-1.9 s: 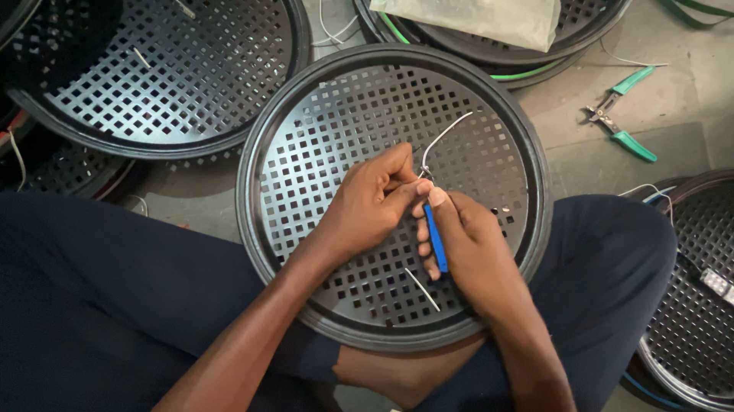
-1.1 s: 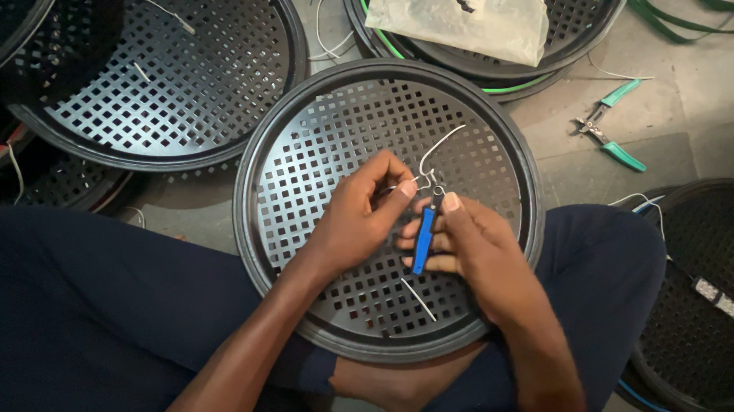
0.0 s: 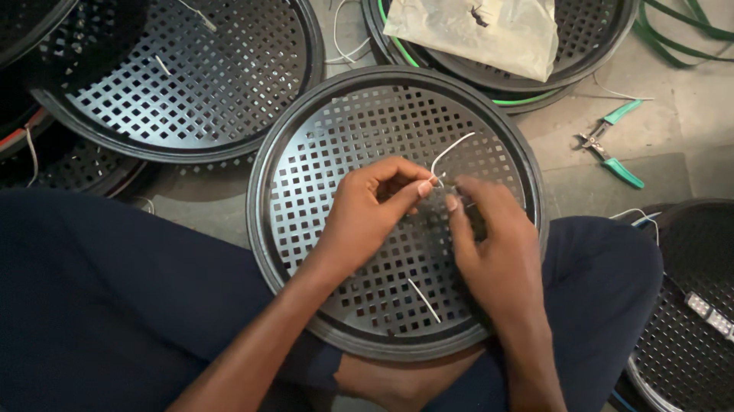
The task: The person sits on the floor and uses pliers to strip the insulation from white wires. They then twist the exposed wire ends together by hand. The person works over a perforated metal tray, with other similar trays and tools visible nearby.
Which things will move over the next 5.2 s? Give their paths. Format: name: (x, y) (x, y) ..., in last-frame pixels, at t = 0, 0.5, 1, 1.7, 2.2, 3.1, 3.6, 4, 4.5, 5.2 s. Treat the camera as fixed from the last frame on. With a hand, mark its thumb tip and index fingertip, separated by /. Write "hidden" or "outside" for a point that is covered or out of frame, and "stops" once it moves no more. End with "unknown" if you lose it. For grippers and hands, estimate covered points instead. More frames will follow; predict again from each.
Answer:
blue-handled pliers: (461, 206) (453, 210) (453, 213) (452, 213) (485, 207) (470, 195) (470, 204) (465, 205) (462, 207) (458, 209)
long white wire: (434, 169) (430, 168) (431, 168) (424, 172) (425, 170) (430, 159) (424, 158) stops
left hand: (427, 187)/(432, 179) (428, 190)/(432, 184) (427, 188)/(426, 189) (433, 191)/(418, 197) (435, 192)/(414, 200) (442, 191)/(439, 174) (432, 179)/(438, 169) (433, 183)/(438, 174) (432, 182)/(437, 178) (433, 182)/(427, 186)
right hand: (451, 202)/(459, 177) (445, 213)/(450, 188) (438, 209)/(444, 195) (437, 205)/(438, 200) (472, 186)/(467, 187) (449, 177)/(440, 178) (461, 200)/(462, 174) (454, 204)/(459, 179) (444, 200)/(449, 186) (444, 203)/(445, 193)

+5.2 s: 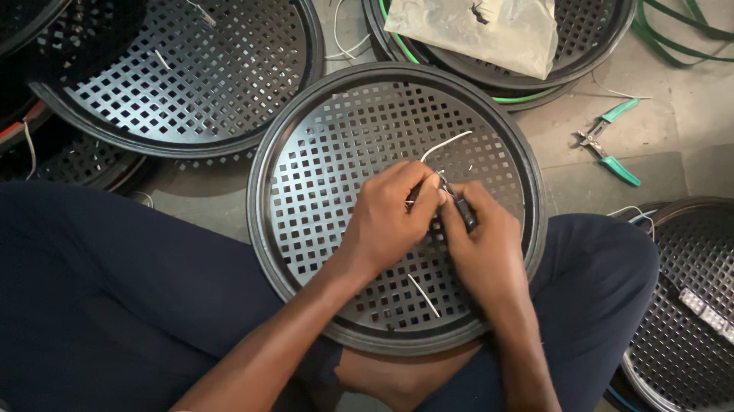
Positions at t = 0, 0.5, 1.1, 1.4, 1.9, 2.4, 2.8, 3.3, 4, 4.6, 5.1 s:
blue-handled pliers: (461, 207) (475, 208) (462, 207) (457, 208) (552, 187) (599, 273) (605, 285) stops
long white wire: (424, 158) (446, 170) (441, 171) (438, 170) (432, 161) (426, 184) (439, 187) (434, 188) (428, 197) (427, 191) (432, 185)
left hand: (436, 180)/(429, 184) (448, 197)/(413, 198) (438, 187)/(414, 193) (438, 187)/(412, 192) (449, 203)/(423, 186) (420, 229)/(435, 144) (418, 228)/(424, 133) (419, 197)/(402, 174) (414, 168)/(418, 173) (395, 163)/(403, 167) (404, 164)/(411, 167)
right hand: (446, 201)/(447, 191) (447, 209)/(439, 216) (442, 202)/(431, 197) (438, 200)/(427, 195) (541, 171)/(557, 148) (567, 272)/(625, 251) (478, 187)/(488, 153) (439, 190)/(435, 180) (427, 200)/(428, 194) (434, 193)/(434, 196) (435, 185)/(429, 180)

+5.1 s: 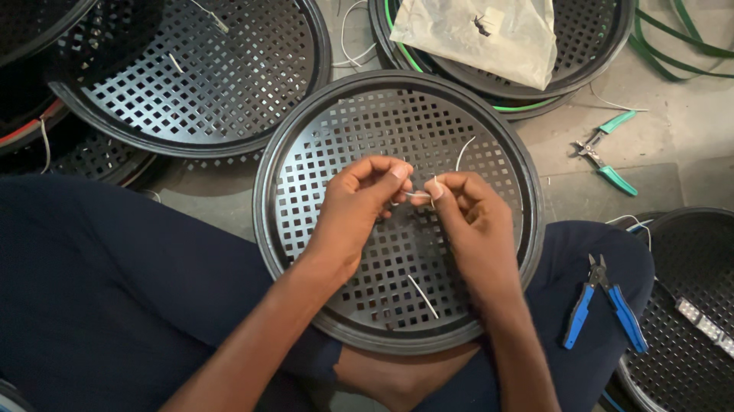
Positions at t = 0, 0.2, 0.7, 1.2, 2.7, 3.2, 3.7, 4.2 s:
long white wire: (429, 192) (424, 187) (424, 191) (456, 179) (434, 182) (423, 192) (429, 189) (432, 181)
left hand: (402, 170)/(409, 173) (407, 177)/(413, 180) (409, 181)/(418, 180) (410, 181)/(415, 183) (403, 201)/(399, 191) (401, 196)/(403, 189) stops
right hand: (432, 192)/(426, 187) (421, 196)/(421, 188) (424, 193)/(422, 184) (419, 198)/(417, 186) (414, 214)/(419, 201) (437, 204)/(438, 196) (423, 194)/(424, 213) (422, 203)/(426, 197)

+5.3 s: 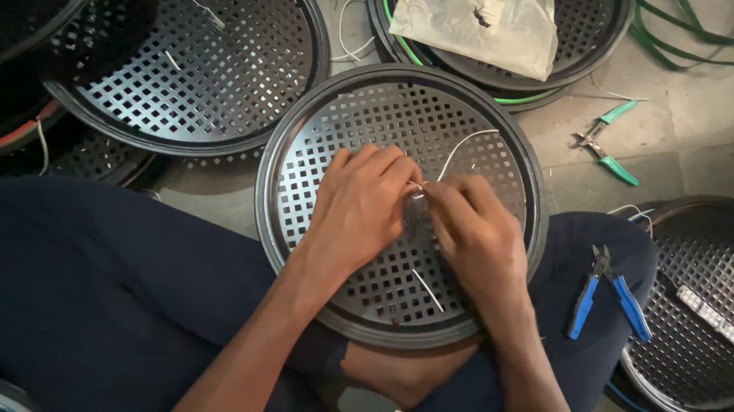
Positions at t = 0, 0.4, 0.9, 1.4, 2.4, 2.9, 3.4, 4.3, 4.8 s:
long white wire: (440, 177) (448, 160) (453, 174) (451, 160) hidden hidden hidden hidden hidden
right hand: (430, 207)/(435, 186) (436, 193)/(439, 182) (438, 204)/(444, 199) (432, 200)/(436, 187) (346, 164)/(346, 159) unknown

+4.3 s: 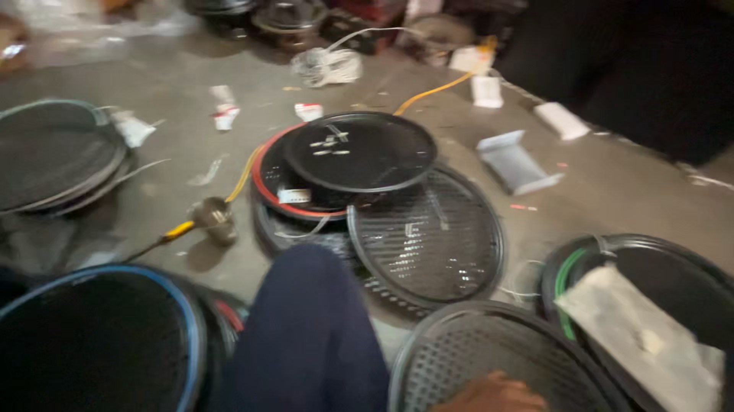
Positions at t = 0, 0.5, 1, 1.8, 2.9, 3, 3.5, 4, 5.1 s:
long white wire: hidden hidden hidden (595, 399) outside outside outside outside outside

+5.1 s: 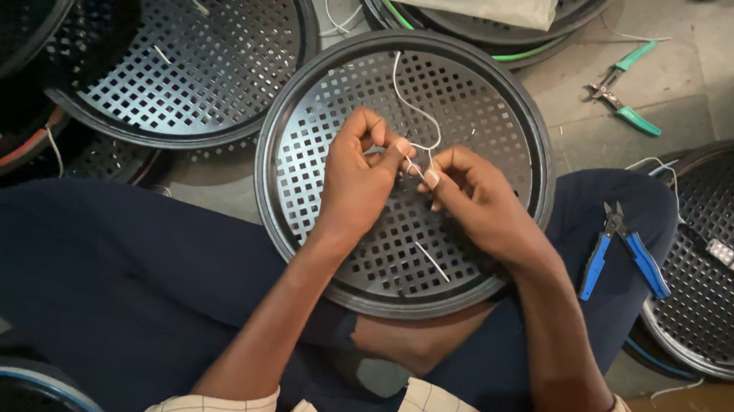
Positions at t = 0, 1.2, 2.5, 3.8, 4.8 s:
blue-handled pliers: (619, 244) (593, 243) (477, 320) (480, 312) (463, 318)
short white wire piece: (432, 261) (450, 252) (460, 257) (444, 264) (431, 268)
left hand: (406, 144)/(385, 143) (456, 254)/(454, 250) (453, 271)/(457, 264) (436, 265)/(443, 259) (428, 274)/(427, 272)
right hand: (430, 179)/(425, 181) (574, 255)/(587, 219) (480, 299)/(457, 310) (469, 302)/(451, 306) (457, 309)/(436, 316)

